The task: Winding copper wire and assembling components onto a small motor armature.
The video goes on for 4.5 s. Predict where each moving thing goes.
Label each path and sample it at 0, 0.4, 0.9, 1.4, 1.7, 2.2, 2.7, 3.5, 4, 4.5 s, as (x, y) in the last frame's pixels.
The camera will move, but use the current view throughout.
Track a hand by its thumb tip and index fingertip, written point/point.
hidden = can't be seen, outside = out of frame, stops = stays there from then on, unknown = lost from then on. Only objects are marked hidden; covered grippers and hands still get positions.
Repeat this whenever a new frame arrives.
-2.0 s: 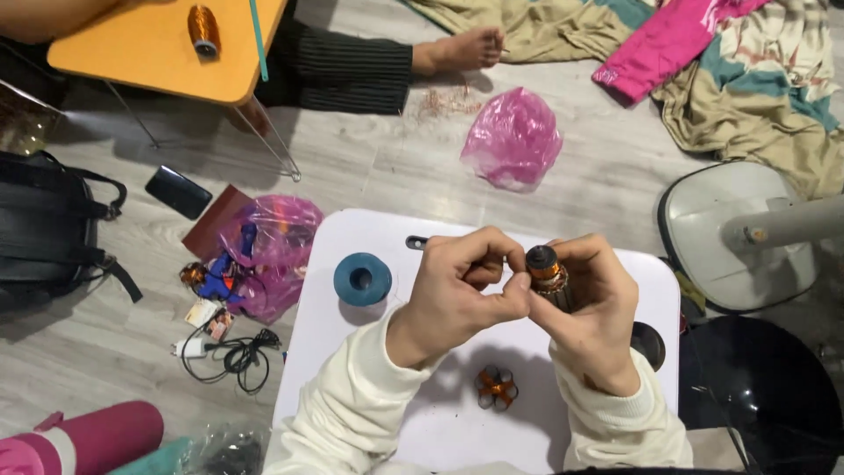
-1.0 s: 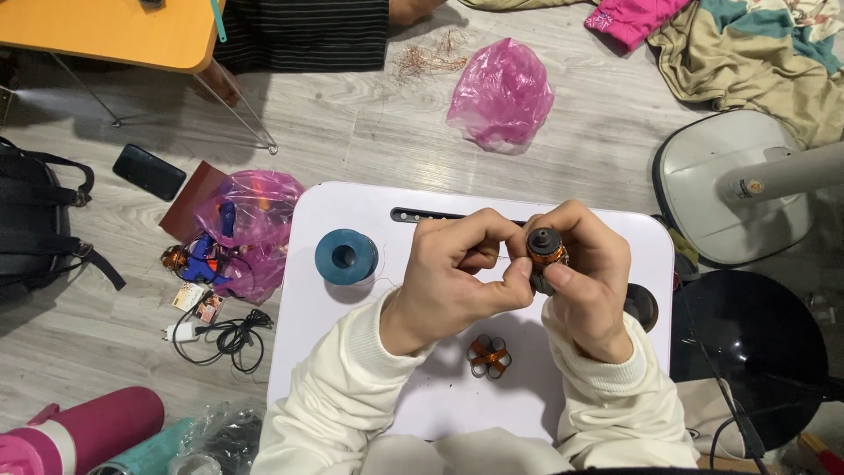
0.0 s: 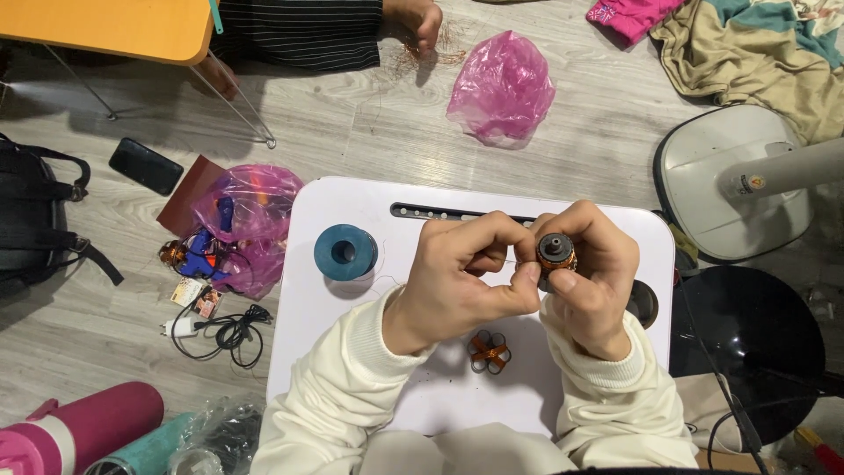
right hand: (551, 278)/(541, 252) (551, 273)/(539, 245) (552, 278)/(538, 245) (554, 282)/(538, 257) (560, 283)/(537, 264) (560, 293)/(536, 269) (553, 297)/(535, 272) (531, 278)/(553, 246) (553, 272)/(544, 236) (511, 277)/(554, 245)

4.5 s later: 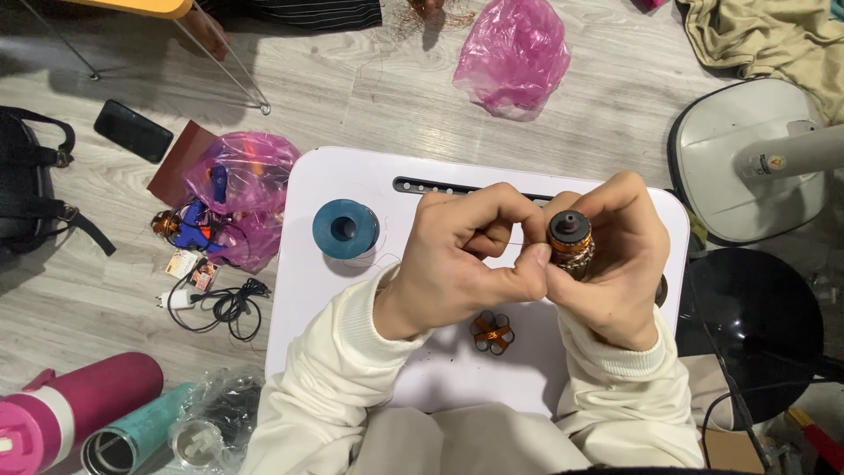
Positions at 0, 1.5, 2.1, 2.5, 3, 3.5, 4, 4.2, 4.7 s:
small copper-wound motor armature: (570, 236) (580, 242) (585, 246) (579, 245) (565, 231) (572, 238) (565, 231) (566, 228) (571, 238)
right hand: (523, 258)/(571, 224) (573, 275)/(556, 238) (559, 277)/(553, 248) (552, 270)/(572, 230) (558, 251)/(548, 220) (544, 263)/(573, 220) (553, 255)/(548, 227) (555, 248)/(542, 224) (549, 266)/(568, 216)

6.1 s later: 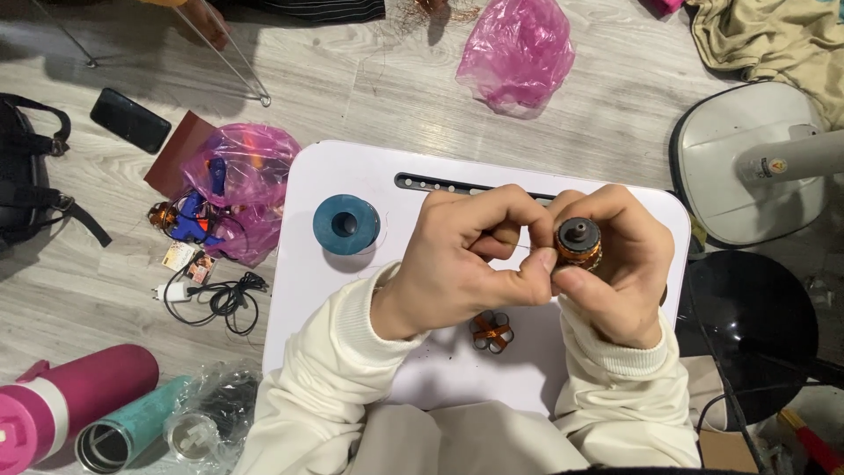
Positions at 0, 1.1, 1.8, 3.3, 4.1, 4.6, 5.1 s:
small copper-wound motor armature: (578, 243) (574, 242) (575, 242) (585, 261) (582, 261) (556, 258) (554, 264)
thin copper wire strand: (527, 247) (523, 243) (525, 246) (537, 263) (536, 262) hidden hidden
left hand: (552, 258)/(543, 253) (543, 260)/(540, 253) (543, 258)/(541, 255) (554, 273)/(553, 267) (552, 274)/(550, 268) (526, 276)/(524, 265) (520, 273)/(520, 266)
right hand: (557, 273)/(559, 233) (551, 276)/(571, 239) (580, 261)/(555, 240) (577, 291)/(549, 273) (581, 293)/(549, 278) (571, 283)/(533, 275) (574, 287)/(531, 281)

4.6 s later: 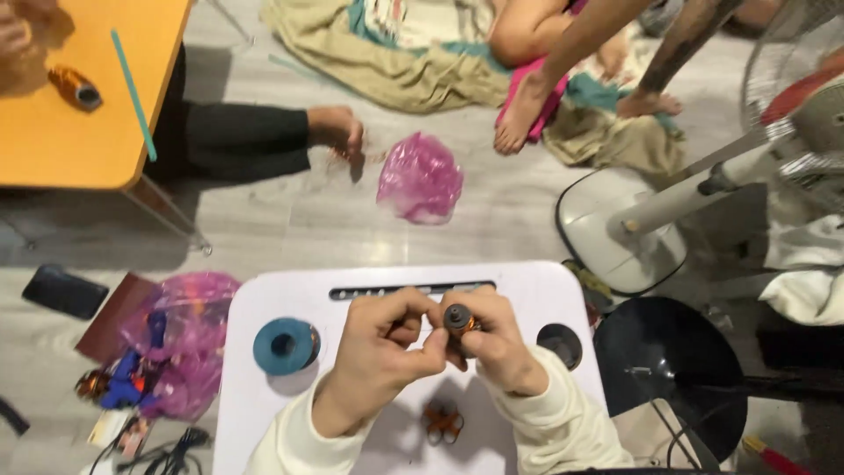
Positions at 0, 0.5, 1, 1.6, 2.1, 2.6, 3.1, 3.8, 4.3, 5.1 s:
small copper-wound motor armature: (459, 323) (458, 329) (456, 328) (464, 319) (461, 312) (459, 302) (456, 303) (463, 301) (459, 301) (463, 307)
left hand: (443, 344)/(438, 334) (441, 343)/(438, 337) (442, 342)/(437, 338) (450, 334)/(440, 332) (443, 321)/(436, 319) (438, 316)/(432, 316) (438, 317)/(432, 317) (436, 316)/(427, 316) (438, 315)/(427, 318) (436, 323)/(430, 323)
right hand: (468, 339)/(450, 342) (471, 342)/(448, 347) (468, 341)/(450, 348) (472, 338)/(446, 334) (446, 335)/(462, 298) (445, 327)/(451, 299) (440, 329)/(445, 304) (435, 325)/(458, 301) (445, 329)/(452, 300) (449, 337)/(460, 300)

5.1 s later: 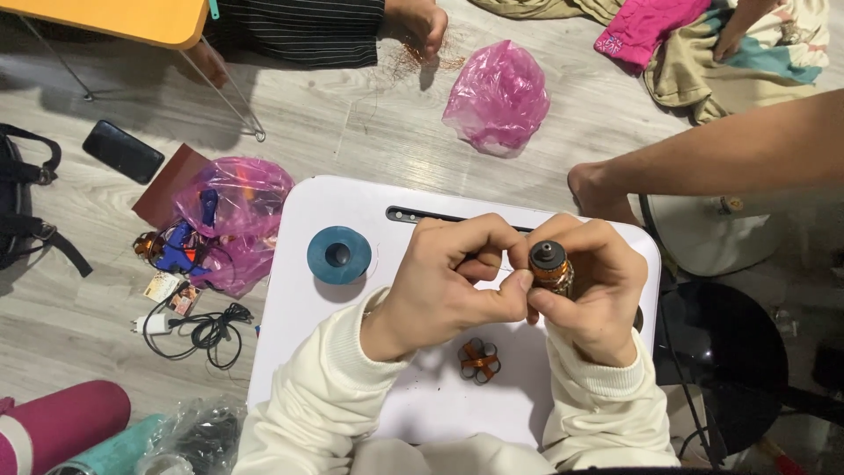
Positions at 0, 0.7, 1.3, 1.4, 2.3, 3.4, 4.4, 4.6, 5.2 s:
small copper-wound motor armature: (550, 265) (547, 258) (557, 263) (557, 263) (563, 276) (564, 277) (561, 269) stops
right hand: (527, 295)/(547, 256) (547, 280)/(532, 249) (535, 294)/(563, 251) (540, 299)/(562, 253) (565, 296)/(554, 261) (536, 297)/(557, 257) (565, 290)/(551, 259) (558, 292)/(546, 261) (523, 296)/(549, 260)

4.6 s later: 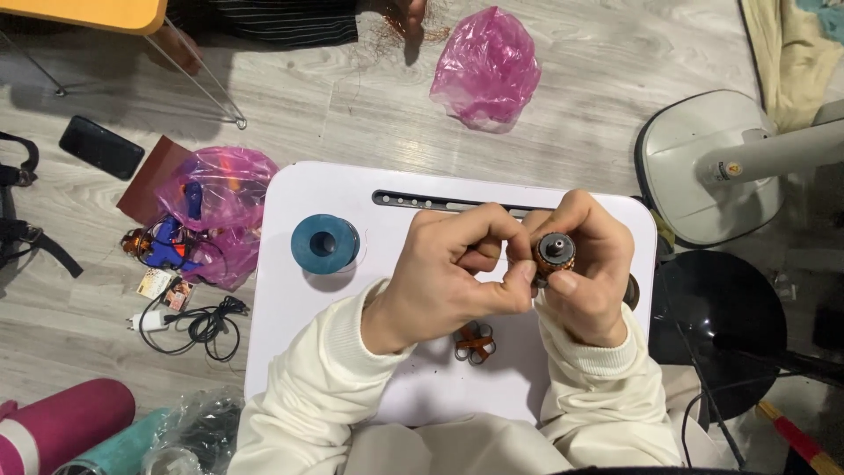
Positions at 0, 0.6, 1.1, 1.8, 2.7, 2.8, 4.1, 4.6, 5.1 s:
small copper-wound motor armature: (554, 255) (551, 254) (544, 241) (554, 253) (556, 260) (558, 260) (541, 248) (542, 239) (526, 243)
left hand: (532, 267)/(526, 264) (527, 268)/(522, 264) (522, 260)/(518, 256) (528, 268)/(522, 264) (529, 267)/(522, 266) (528, 270)/(522, 266) (518, 257)/(508, 252) (525, 256)/(513, 254) (505, 266)/(500, 260)
right hand: (552, 278)/(540, 245) (517, 284)/(543, 244) (524, 269)/(529, 237) (552, 279)/(532, 247) (559, 286)/(537, 251) (561, 288)/(537, 252) (521, 278)/(536, 239) (548, 264)/(516, 229) (534, 261)/(514, 242)

